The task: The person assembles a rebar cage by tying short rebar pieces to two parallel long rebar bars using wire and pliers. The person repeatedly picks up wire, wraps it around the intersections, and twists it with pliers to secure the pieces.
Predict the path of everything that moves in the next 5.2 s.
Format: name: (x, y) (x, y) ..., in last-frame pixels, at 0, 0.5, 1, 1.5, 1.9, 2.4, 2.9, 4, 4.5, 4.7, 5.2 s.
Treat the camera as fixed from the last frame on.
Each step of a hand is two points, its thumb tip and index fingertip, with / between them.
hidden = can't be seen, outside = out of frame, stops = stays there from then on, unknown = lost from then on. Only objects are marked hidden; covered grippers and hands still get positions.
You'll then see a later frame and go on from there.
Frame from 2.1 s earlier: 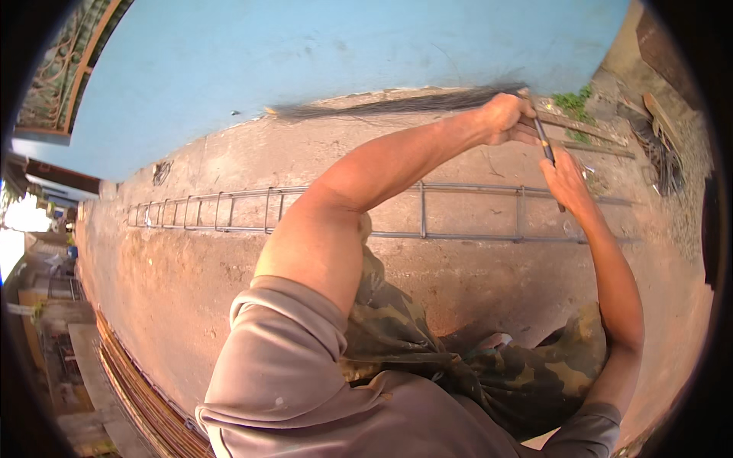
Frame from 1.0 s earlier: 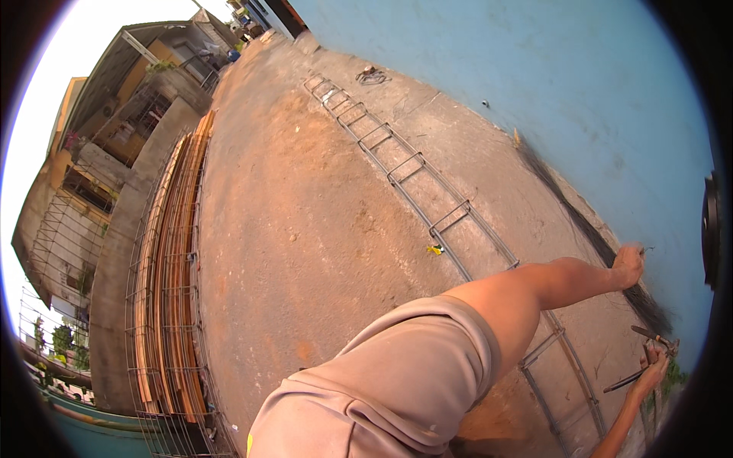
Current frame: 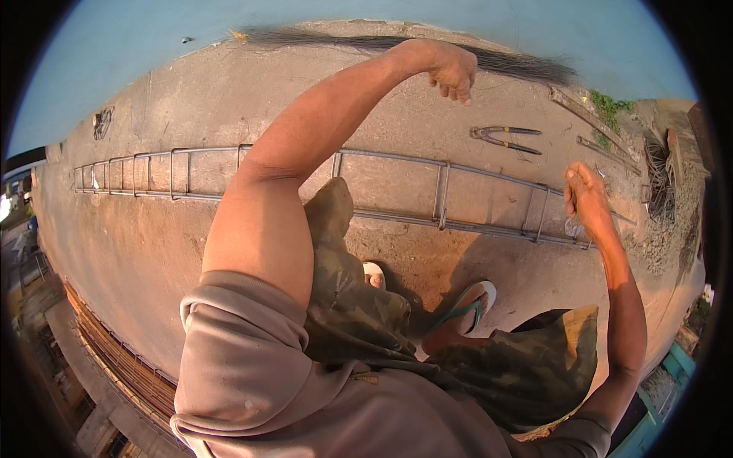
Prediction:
long rebar cage: (235, 174) (244, 184) (263, 181) (351, 186) (267, 175) stops
short piece of tie wire: hidden hidden hidden hidden hidden (500, 186) (495, 211) (475, 173) (477, 178) (460, 177) (478, 172)
left hand: (466, 97)/(457, 86) (237, 149)/(238, 168) (245, 148)/(244, 166) (348, 148)/(347, 167) (430, 147)/(410, 140) (505, 152)/(492, 161) (479, 172)/(464, 157) (481, 165)/(476, 166) (477, 177)/(472, 176) (465, 180)/(462, 182) (462, 174)/(462, 166)
right hand: (568, 171)/(563, 180) (544, 210)/(537, 213) (566, 219)/(561, 224) (605, 227)/(603, 228) (575, 205)/(569, 204) (509, 190)/(500, 194) (506, 223)/(503, 221) (471, 181)/(466, 174) (476, 183)/(469, 174) (473, 185)/(467, 178) (478, 182)/(471, 173)

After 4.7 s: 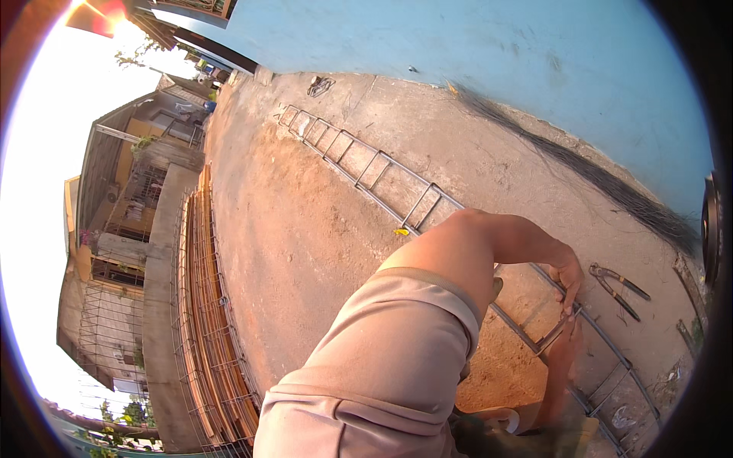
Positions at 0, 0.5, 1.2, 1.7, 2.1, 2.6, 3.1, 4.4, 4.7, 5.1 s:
long-handled pliers: (617, 287) (617, 287) (617, 287) (617, 287) (617, 287) (623, 288) (634, 289) (632, 320) (630, 319) (625, 323)
short piece of tie wire: (573, 309) (589, 314) (593, 298) (592, 310) (600, 306) (595, 311) (595, 310) (597, 309) (598, 308) hidden
left hand: (575, 314)/(572, 317) (576, 308)/(580, 302) (597, 290)/(595, 286) (591, 305)/(602, 279) (595, 308)/(600, 288) (588, 312)/(593, 296) (602, 310)/(596, 305) (585, 298)/(600, 284) (587, 299)/(601, 287) (612, 343)/(625, 304)
right hand: (577, 321)/(577, 315) (582, 320)/(583, 312) (585, 310)/(588, 303) (595, 319)/(598, 317) (606, 299)/(607, 294) (621, 304)/(630, 299) (633, 303)/(641, 287) (638, 335)/(634, 317) (633, 337)/(630, 319) (632, 337)/(635, 321)

